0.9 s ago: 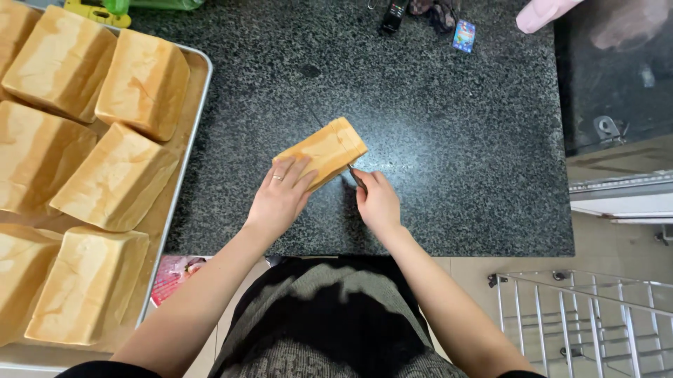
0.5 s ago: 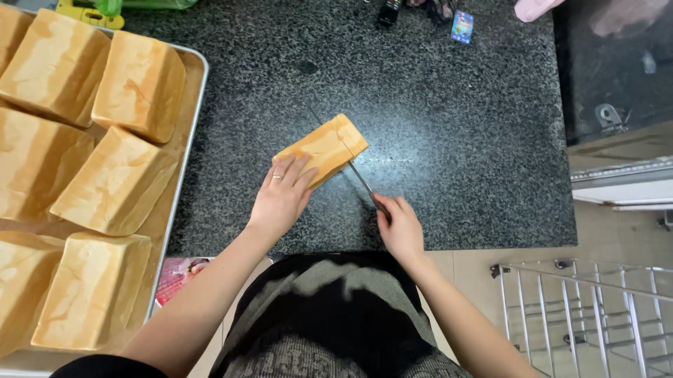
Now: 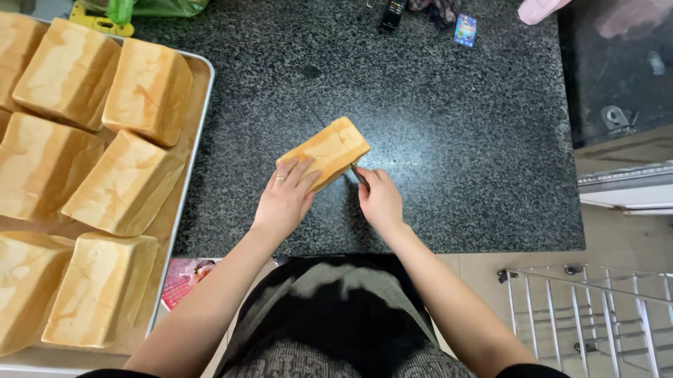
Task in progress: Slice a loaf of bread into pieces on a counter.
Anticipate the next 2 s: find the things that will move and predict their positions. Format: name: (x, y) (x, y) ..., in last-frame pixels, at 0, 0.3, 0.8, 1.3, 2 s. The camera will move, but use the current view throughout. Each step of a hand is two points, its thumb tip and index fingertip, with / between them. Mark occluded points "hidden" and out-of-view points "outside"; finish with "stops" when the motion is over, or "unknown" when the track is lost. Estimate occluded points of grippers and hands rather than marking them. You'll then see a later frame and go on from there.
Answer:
long bread knife: (339, 148) (348, 156) (352, 163) (355, 162) (345, 150)
right hand: (361, 187)/(357, 172) (368, 196)/(365, 180) (372, 205)/(370, 190) (376, 205)/(373, 188) (365, 189)/(363, 174)

